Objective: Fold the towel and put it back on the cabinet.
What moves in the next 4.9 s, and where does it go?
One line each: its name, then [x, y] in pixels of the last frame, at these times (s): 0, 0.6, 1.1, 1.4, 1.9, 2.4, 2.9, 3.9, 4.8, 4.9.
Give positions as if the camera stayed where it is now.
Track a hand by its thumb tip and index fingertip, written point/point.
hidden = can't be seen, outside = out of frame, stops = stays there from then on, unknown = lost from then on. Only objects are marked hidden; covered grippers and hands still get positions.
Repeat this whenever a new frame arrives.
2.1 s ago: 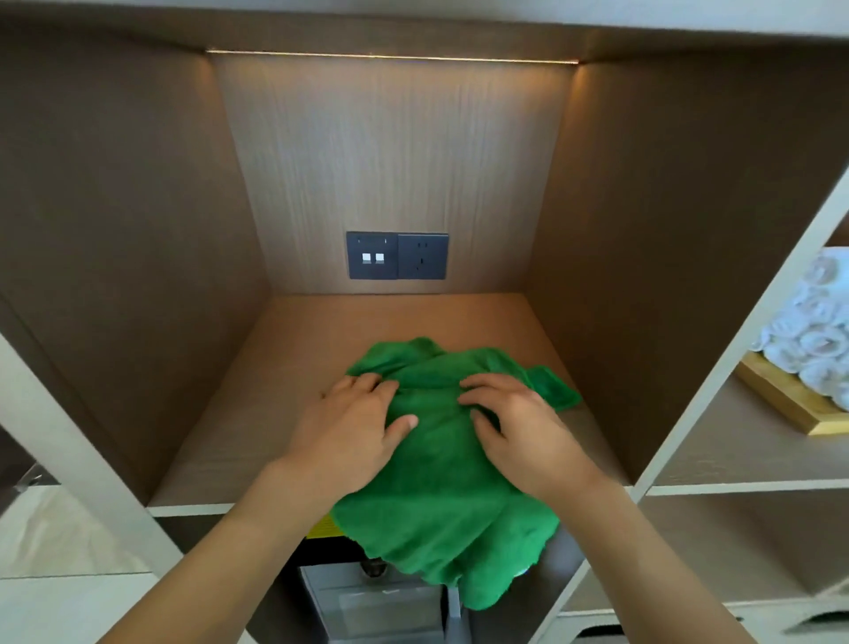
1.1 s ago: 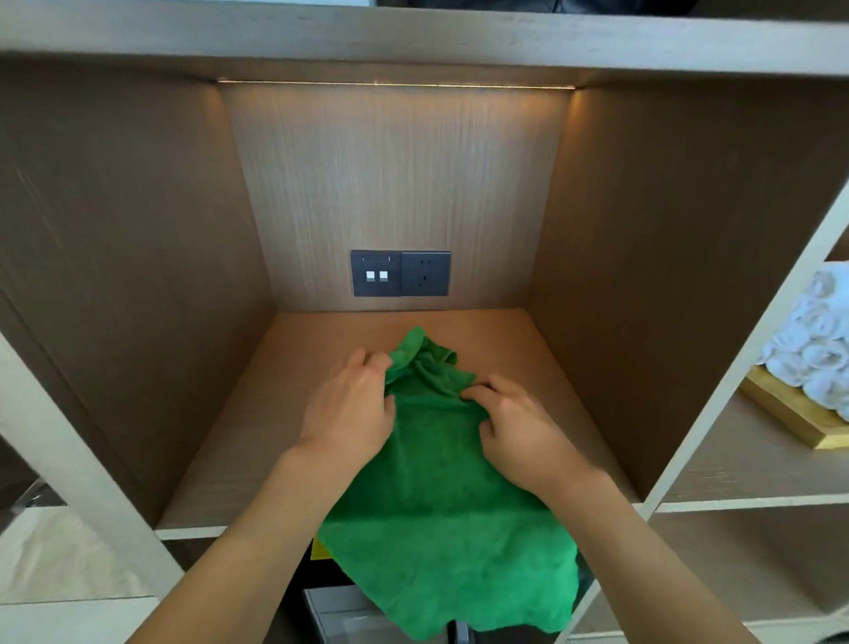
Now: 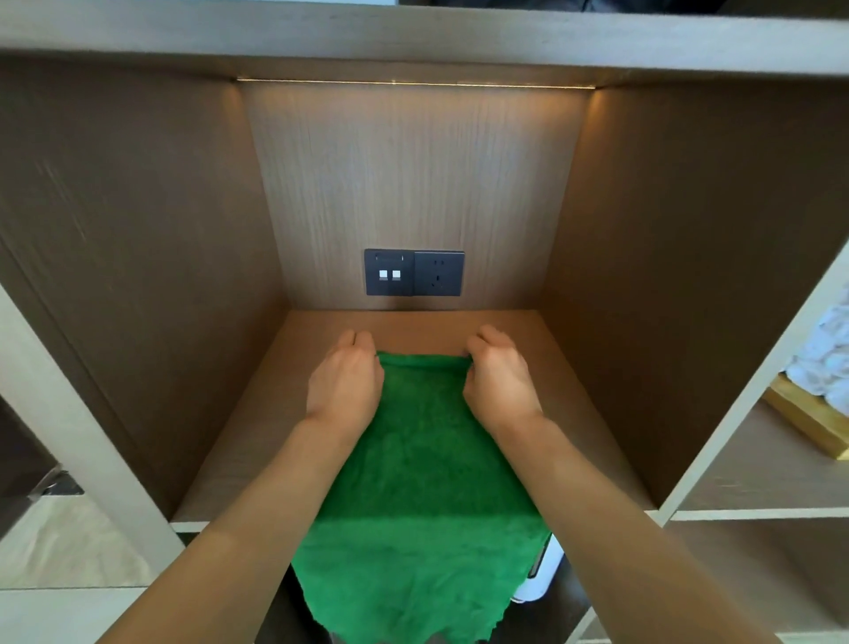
green towel: [422, 502] [427, 516] [435, 500] [439, 497] [443, 488] [441, 477] [443, 485] [419, 491] outside outside
left hand: [370, 361]/[366, 366] [386, 414]/[366, 379] [405, 379]/[380, 352] [404, 398]/[383, 361] [409, 387]/[385, 356] [404, 367]/[382, 343] [401, 484]/[409, 461] [341, 527]/[349, 503] outside outside
right hand: [486, 380]/[473, 372] [471, 425]/[466, 389] [451, 405]/[459, 362] [464, 407]/[469, 365] [450, 391]/[452, 356] [452, 393]/[451, 361] [467, 416]/[458, 384] [541, 521]/[533, 489] outside outside

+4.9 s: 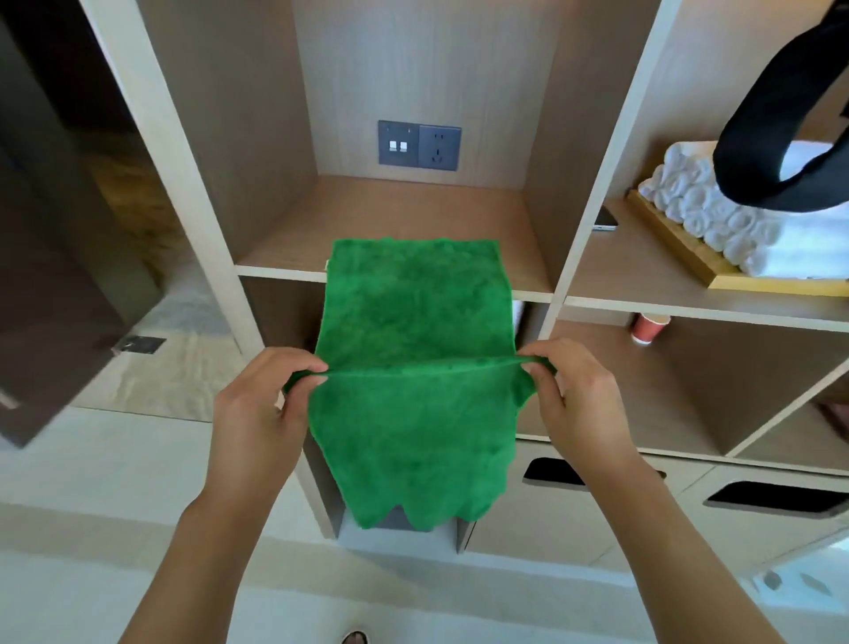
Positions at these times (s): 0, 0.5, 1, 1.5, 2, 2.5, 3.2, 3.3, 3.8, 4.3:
green towel: [419, 372] [375, 451] [392, 296] [401, 291] [411, 278] [410, 278] [414, 268] [414, 267] [388, 213] [385, 217]
left hand: [311, 377]/[318, 371] [255, 381]/[265, 371] [306, 258]/[311, 249] [344, 186]/[352, 178] [353, 202]/[364, 196] [405, 222]/[402, 205] [406, 207]/[401, 191] [406, 205]/[401, 190] [360, 265]/[369, 251] [346, 243]/[355, 249]
right hand: [536, 363]/[523, 354] [492, 346]/[472, 341] [491, 256]/[476, 249] [487, 201]/[474, 199] [476, 210]/[469, 207] [423, 220]/[426, 208] [415, 207]/[429, 188] [417, 204]/[431, 185] [388, 258]/[393, 246] [381, 254]/[386, 256]

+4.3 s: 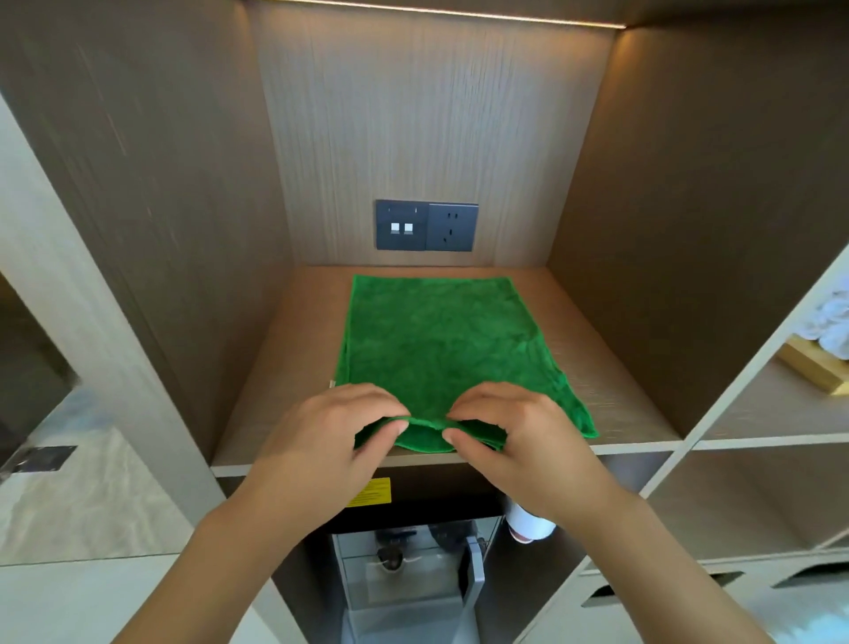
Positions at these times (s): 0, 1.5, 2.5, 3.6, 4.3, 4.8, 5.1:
green towel: [444, 361] [434, 368] [441, 414] [424, 435] [434, 394] [427, 400] [462, 405]
left hand: [401, 420]/[408, 419] [417, 365]/[403, 323] [438, 434]/[409, 367] [364, 461]/[372, 429] [324, 330]/[341, 303] [368, 390]/[393, 359] [381, 388]/[398, 389]
right hand: [453, 425]/[451, 418] [444, 376]/[456, 331] [469, 461]/[470, 383] [510, 447]/[495, 405] [540, 328]/[528, 322] [452, 396]/[443, 362] [501, 360]/[489, 321]

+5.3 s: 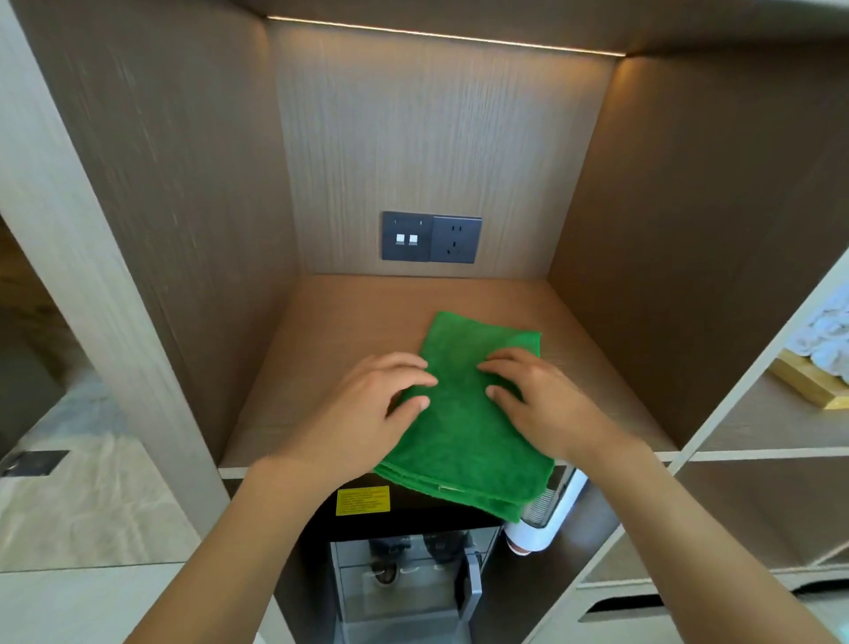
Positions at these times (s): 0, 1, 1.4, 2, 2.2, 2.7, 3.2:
green towel: [464, 414] [456, 439] [471, 443] [442, 395] [443, 393] [447, 373] [496, 315]
left hand: [425, 397]/[438, 379] [427, 471]/[428, 433] [417, 423]/[427, 396] [426, 412]/[434, 396] [411, 414]/[428, 400] [410, 412]/[432, 388] [465, 337]/[484, 323]
right hand: [488, 389]/[478, 368] [497, 466]/[487, 401] [512, 425]/[517, 394] [453, 403]/[451, 374] [462, 434]/[452, 375] [488, 404]/[466, 371] [535, 334]/[517, 305]

